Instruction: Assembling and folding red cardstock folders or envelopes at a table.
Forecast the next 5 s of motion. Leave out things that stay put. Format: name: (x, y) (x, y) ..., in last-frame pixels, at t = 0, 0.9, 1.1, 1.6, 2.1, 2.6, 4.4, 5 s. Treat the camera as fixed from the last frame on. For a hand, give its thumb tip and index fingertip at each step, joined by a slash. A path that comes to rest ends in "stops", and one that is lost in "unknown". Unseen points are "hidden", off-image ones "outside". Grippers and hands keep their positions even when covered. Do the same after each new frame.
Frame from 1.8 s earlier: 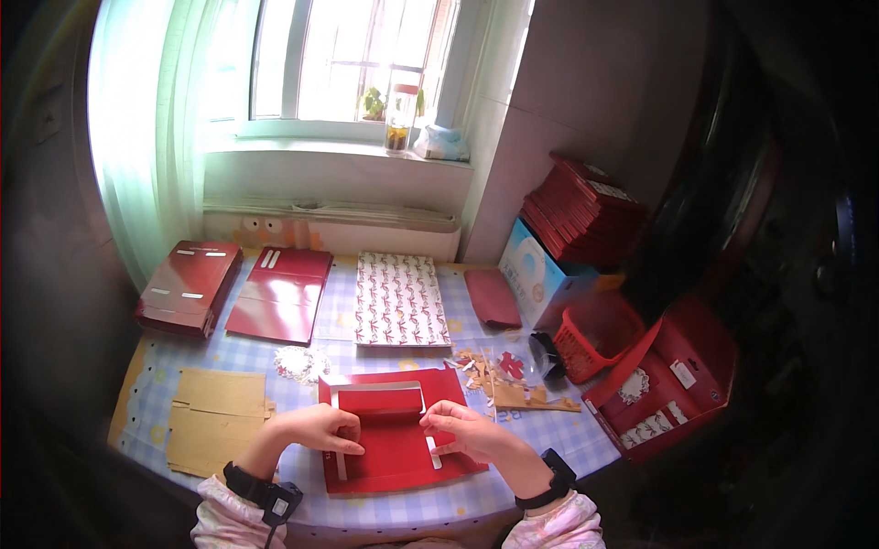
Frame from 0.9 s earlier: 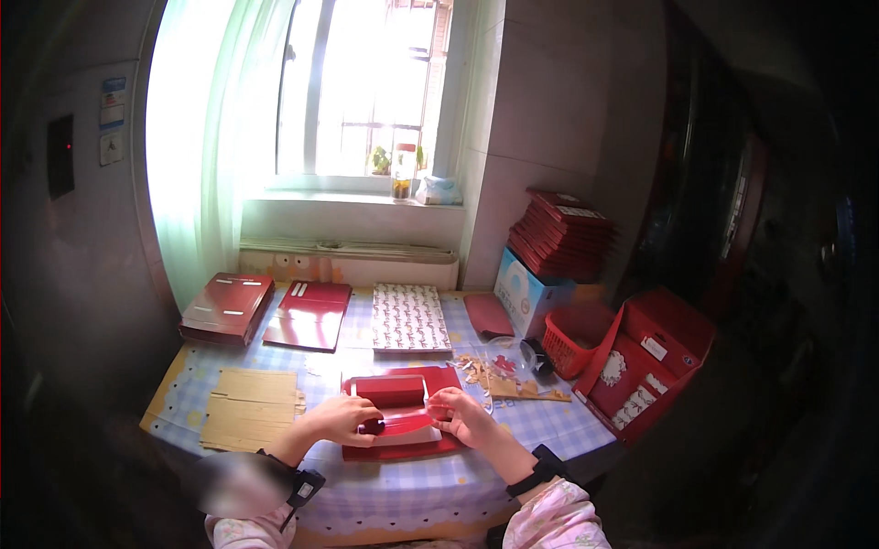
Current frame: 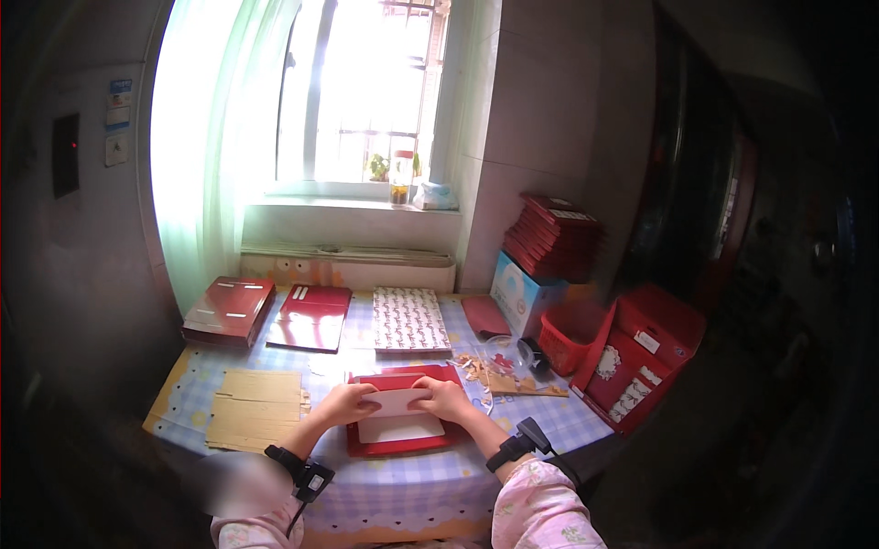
left hand: (378, 410)/(376, 398) (371, 407)/(367, 393) (366, 407)/(363, 395) (363, 411)/(362, 385) (365, 402)/(361, 390) (366, 403)/(369, 396) (371, 406)/(377, 397) (387, 433)/(386, 388)
right hand: (412, 405)/(414, 390) (414, 402)/(417, 387) (413, 401)/(412, 385) (414, 402)/(412, 385) (414, 399)/(412, 386) (415, 400)/(414, 396) (448, 367)/(444, 368) (446, 376)/(428, 385)

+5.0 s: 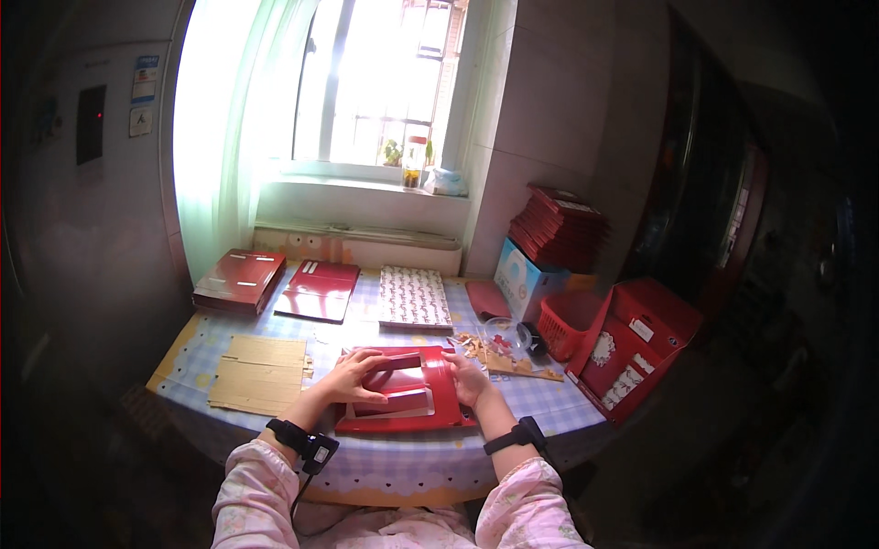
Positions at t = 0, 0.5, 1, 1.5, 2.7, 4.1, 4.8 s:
left hand: (385, 404)/(387, 360) (385, 409)/(385, 357) (387, 409)/(384, 355) (387, 408)/(385, 359) (389, 400)/(386, 368) (367, 397)/(377, 373) (378, 391)/(374, 376)
right hand: (446, 352)/(428, 360) (440, 356)/(418, 362) (442, 353)/(418, 362) (443, 356)/(417, 365) (404, 390)/(399, 365) (402, 391)/(398, 376) (384, 395)/(391, 374)

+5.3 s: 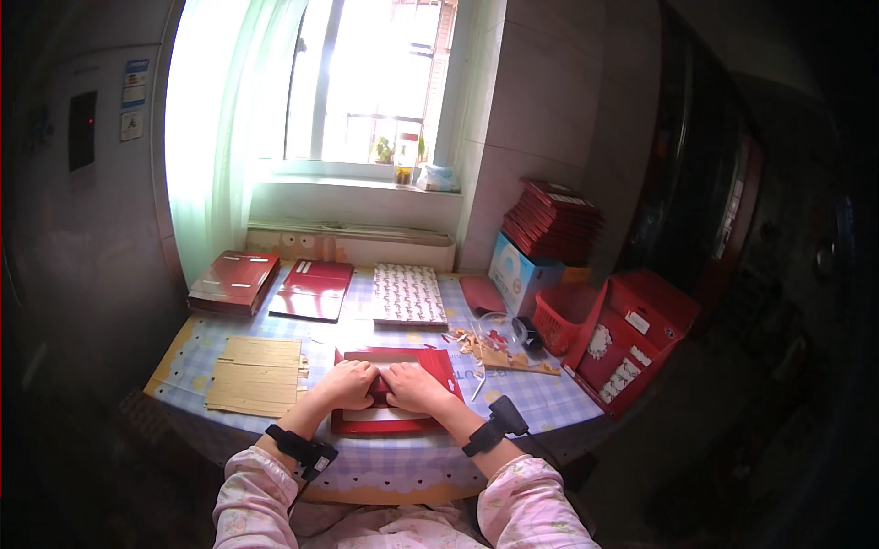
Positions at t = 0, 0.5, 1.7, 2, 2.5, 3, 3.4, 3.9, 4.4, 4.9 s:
left hand: (369, 397)/(370, 378) (366, 392)/(378, 371) (380, 406)/(372, 373) (359, 381)/(357, 360) (360, 373)/(354, 350) (353, 347)/(347, 333) (359, 330)/(354, 322) (347, 326)/(348, 323) (346, 326)/(348, 323) (379, 368)/(376, 350)
right hand: (386, 395)/(384, 374) (391, 387)/(386, 373) (385, 400)/(384, 375) (390, 396)/(386, 376) (393, 392)/(388, 374) (398, 380)/(393, 365) (416, 342)/(415, 326) (418, 335)/(417, 329) (422, 334)/(421, 331) (419, 335)/(423, 332)

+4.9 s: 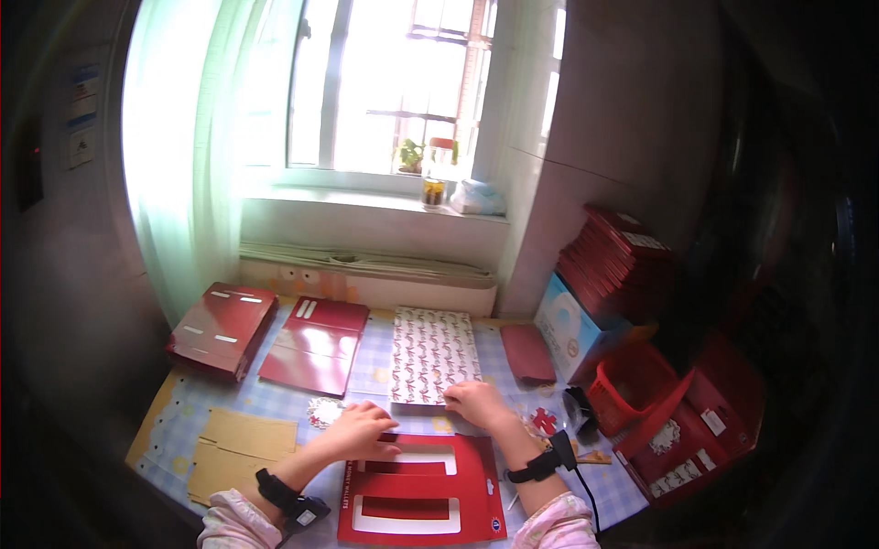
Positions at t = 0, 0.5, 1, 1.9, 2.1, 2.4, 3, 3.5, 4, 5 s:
red cardstock folder with window cutout: (419, 489) (350, 468) (193, 433) (182, 439) stops
white paper sheet with red bow pattern: (434, 355) (434, 353) (436, 349) (483, 315) (437, 326) (428, 337) (441, 344) (308, 485) (382, 516) (426, 329)
left hand: (396, 453)/(393, 427) (317, 407)/(331, 391) (170, 384)/(178, 379) (370, 364)/(345, 312) (359, 360)/(358, 326) (354, 363)/(355, 340) (322, 348)/(369, 342) (355, 356)/(374, 332) (352, 351)/(384, 338) (331, 352)/(347, 329)
right hand: (448, 406)/(453, 402) (448, 403)/(447, 398) (456, 395)/(450, 395) (537, 336)/(539, 329) (527, 338)/(524, 330) (498, 355)/(502, 334) (519, 377)/(486, 352) (459, 385)/(436, 354) (401, 511)/(374, 491) (542, 341)/(505, 324)

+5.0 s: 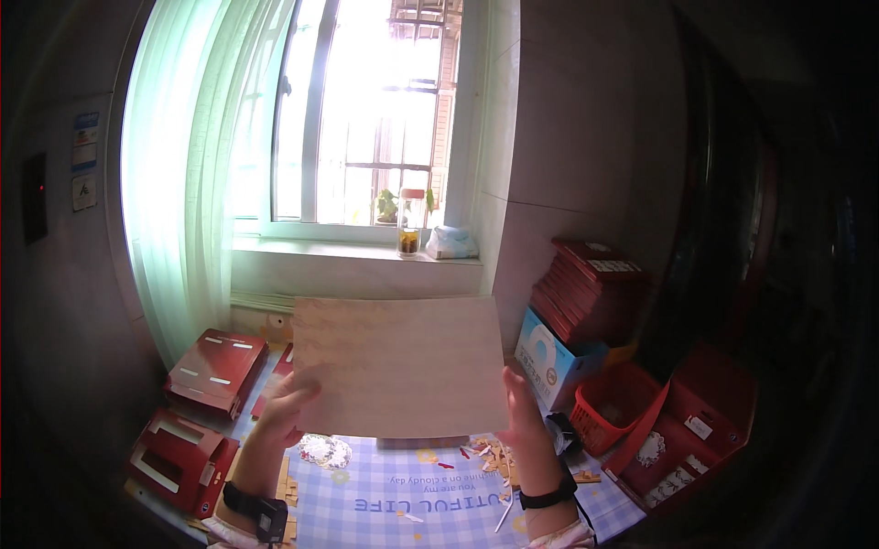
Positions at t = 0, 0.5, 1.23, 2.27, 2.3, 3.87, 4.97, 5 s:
white paper sheet with red bow pattern: (400, 366) (406, 389) (401, 399) (380, 409) (381, 408) (392, 434) (402, 442) (400, 441)
left hand: (315, 388)/(329, 368) (339, 394)/(349, 372) (359, 405)/(363, 388) (363, 413)/(372, 398) (361, 411)/(370, 396) (362, 427)/(377, 413) (382, 430)/(392, 430) (379, 428)/(389, 430)
right hand: (506, 370)/(474, 358) (436, 429)/(413, 404) (444, 433)/(421, 410) (410, 426)/(422, 378) (412, 424)/(423, 378) (417, 426)/(411, 415) (436, 406)/(430, 399) (435, 405)/(429, 399)

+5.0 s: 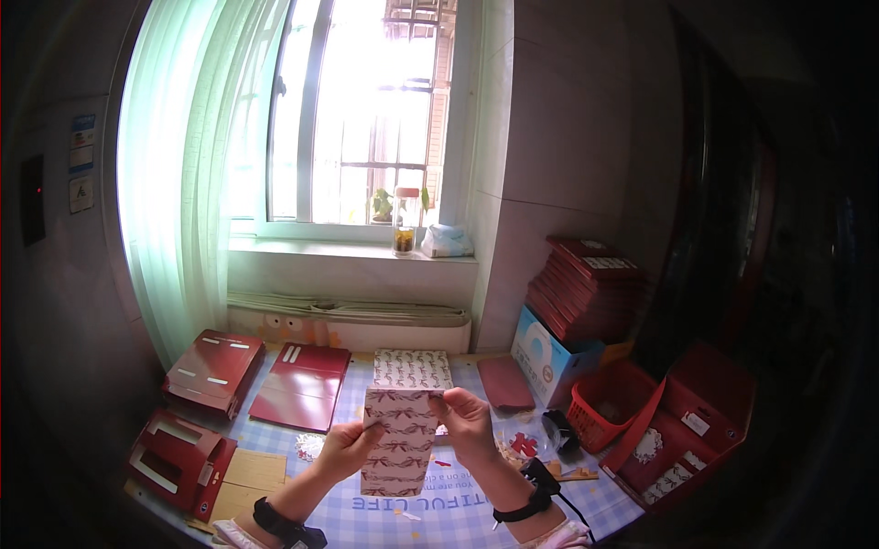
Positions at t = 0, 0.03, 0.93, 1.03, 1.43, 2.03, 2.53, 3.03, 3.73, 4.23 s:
white paper sheet with red bow pattern: (398, 441) (397, 439) (377, 388) (378, 388) (353, 414) (406, 467) (373, 496) (323, 534) (350, 546) (372, 548)
left hand: (378, 429)/(388, 429) (375, 426)/(386, 428) (377, 422)/(384, 410) (372, 421)/(383, 413) (308, 377)/(321, 369) (368, 416)/(391, 424) (282, 461)/(286, 437) unknown
right hand: (432, 404)/(426, 397) (430, 403)/(425, 397) (413, 410)/(414, 413) (417, 410)/(417, 413) (395, 429)/(398, 431) (422, 404)/(420, 411) (366, 473)/(361, 448) (337, 524)/(317, 525) (358, 537)/(352, 538) (379, 546)/(375, 548)

